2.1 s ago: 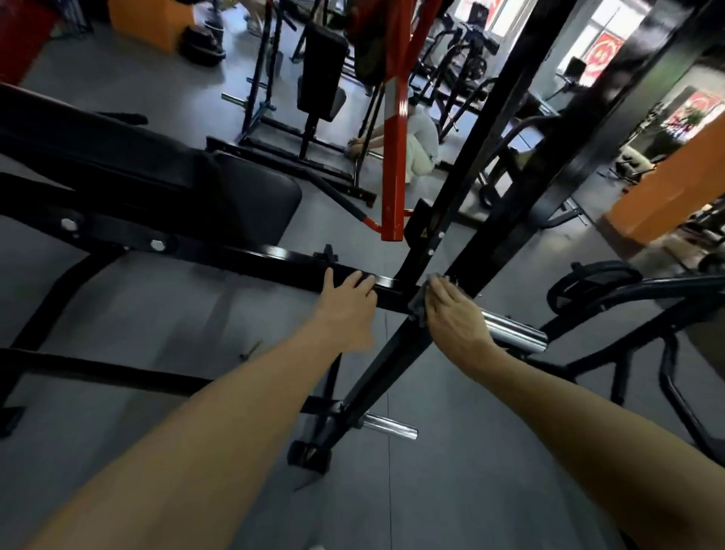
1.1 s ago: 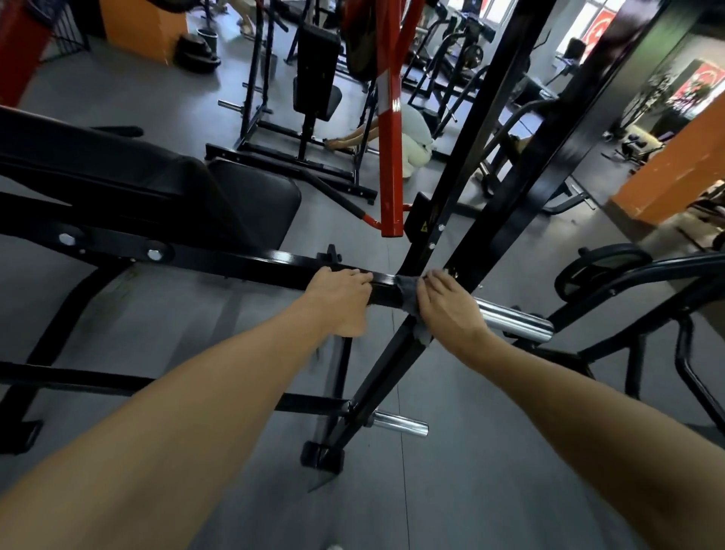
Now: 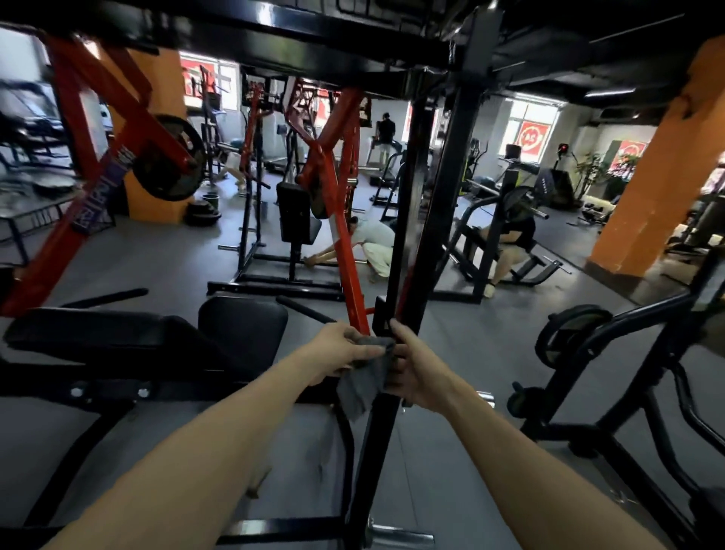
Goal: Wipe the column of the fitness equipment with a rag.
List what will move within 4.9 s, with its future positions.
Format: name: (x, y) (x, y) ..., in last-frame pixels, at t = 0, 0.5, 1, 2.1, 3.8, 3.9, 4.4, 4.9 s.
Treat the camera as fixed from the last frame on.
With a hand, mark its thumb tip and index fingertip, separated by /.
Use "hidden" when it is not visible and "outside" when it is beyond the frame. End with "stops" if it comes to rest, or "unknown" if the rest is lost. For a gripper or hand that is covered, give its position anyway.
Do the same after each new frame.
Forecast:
dark gray rag: (365, 375) (430, 357) (424, 361) (427, 252) (444, 123) (475, 119) (475, 117) (429, 107)
left hand: (387, 351)/(374, 348) (412, 311)/(414, 293) (422, 298)/(439, 272) (438, 213)/(483, 182) (436, 73)/(517, 2) (448, 77)/(514, 16) (389, 133)/(379, 25) (388, 108)/(360, 33)
right hand: (383, 330)/(370, 349) (454, 327)/(440, 327) (439, 320)/(419, 325) (417, 244)/(436, 242) (439, 120)/(471, 97) (466, 137)/(492, 103) (468, 166)/(464, 135) (428, 153)/(433, 108)

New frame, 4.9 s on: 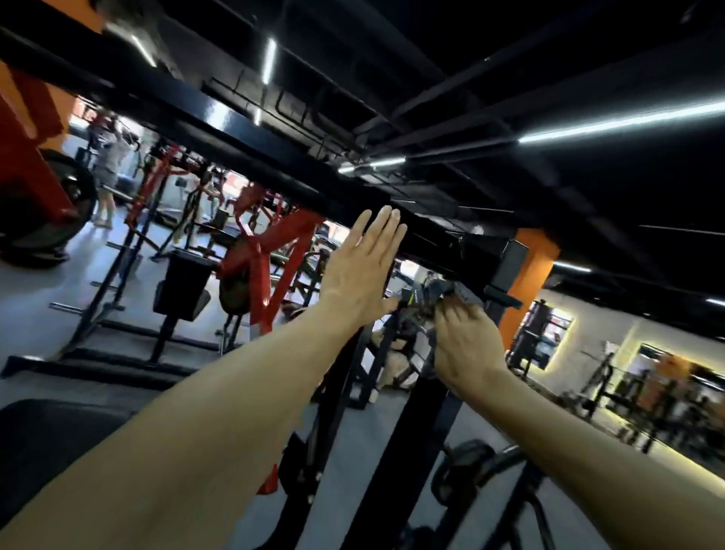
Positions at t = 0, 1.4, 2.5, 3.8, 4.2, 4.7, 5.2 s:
dark gray rag: (444, 295) (382, 468) outside outside outside outside outside
left hand: (411, 289)/(400, 217) outside/(369, 511) outside outside outside outside outside
right hand: (440, 340)/(446, 297) (382, 533)/(381, 475) outside outside outside outside outside

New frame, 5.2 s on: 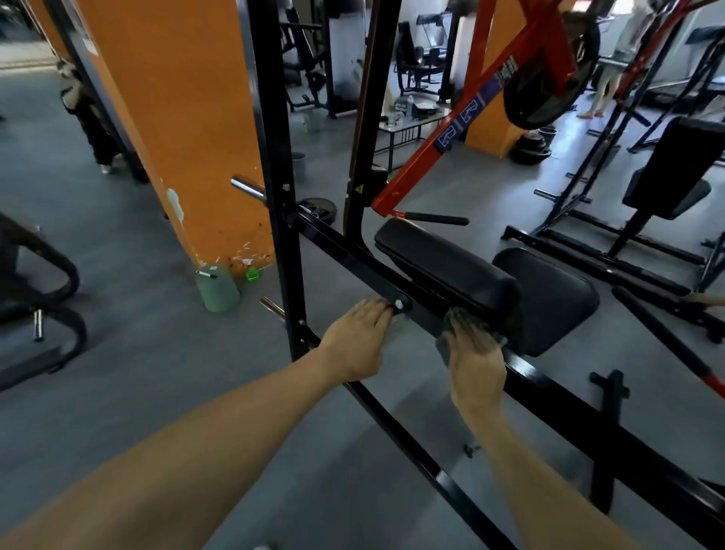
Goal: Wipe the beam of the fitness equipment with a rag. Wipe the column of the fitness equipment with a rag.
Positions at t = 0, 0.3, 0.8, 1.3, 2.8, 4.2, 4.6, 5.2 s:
dark gray rag: (462, 329) (416, 290) (376, 257) (355, 279) (327, 232) (272, 157) (257, 72) outside
left hand: (377, 343)/(391, 299) (345, 288)/(358, 250) (324, 265)/(348, 234) (321, 258)/(343, 232) (316, 255)/(338, 227) (256, 145)/(269, 145) (264, 36)/(252, 40) outside
right hand: (451, 331)/(459, 324) (413, 331)/(415, 290) (344, 300)/(369, 254) (363, 282)/(368, 253) (319, 252)/(341, 237) (281, 172)/(305, 148) (264, 59)/(266, 71) outside

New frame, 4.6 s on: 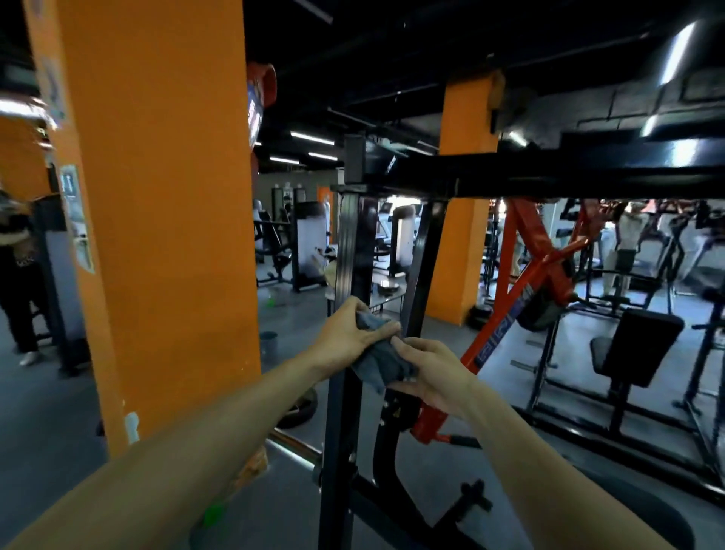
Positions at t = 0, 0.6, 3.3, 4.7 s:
dark gray rag: (379, 356) (409, 276) (508, 171) outside
left hand: (402, 325)/(373, 320) (391, 218)/(381, 233) (496, 174)/(496, 148) (698, 206)/outside
right hand: (392, 343)/(383, 349) (408, 256)/(415, 257) (519, 183)/(543, 150) outside

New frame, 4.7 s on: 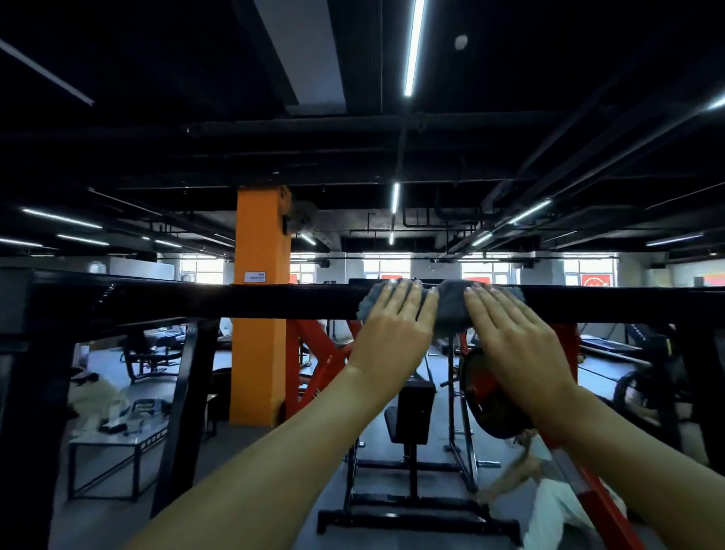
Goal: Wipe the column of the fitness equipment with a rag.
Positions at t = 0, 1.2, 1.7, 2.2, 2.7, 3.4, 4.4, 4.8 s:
dark gray rag: (449, 306) (632, 303) (647, 306) (545, 314) (646, 298) outside outside outside
left hand: (406, 344)/(422, 301) (570, 318)/(552, 256) (528, 345)/(512, 271) (521, 346)/(499, 281) (640, 355)/(624, 282) outside outside outside
right hand: (493, 343)/(484, 292) (587, 310)/(591, 275) (657, 290)/(649, 300) (562, 301)/(552, 281) (646, 312)/(632, 289) outside outside outside

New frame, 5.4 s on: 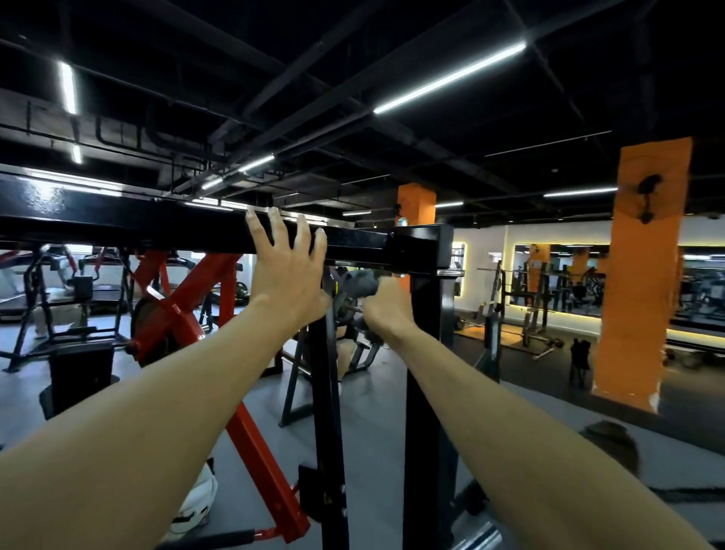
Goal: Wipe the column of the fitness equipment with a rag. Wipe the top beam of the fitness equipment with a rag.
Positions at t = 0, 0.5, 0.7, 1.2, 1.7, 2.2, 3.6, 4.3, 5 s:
dark gray rag: (360, 288) (450, 395) (491, 341) (449, 310) (443, 318) (463, 365) (442, 303) (436, 363) (431, 347)
left hand: (335, 289)/(319, 221) (337, 292)/(323, 231) (369, 300)/(366, 243) (407, 305)/(399, 275) (447, 314)/(429, 291) (411, 348)/(422, 340) (441, 319)/(428, 278) (448, 395)/(427, 350) (441, 381)/(422, 340)
right hand: (374, 306)/(366, 298) (483, 351)/(453, 366) (476, 349)/(464, 344) (421, 302)/(448, 304) (424, 319)/(435, 307) (445, 364)/(448, 331) (448, 289)/(435, 293) (436, 357)/(432, 351) (430, 345)/(439, 341)

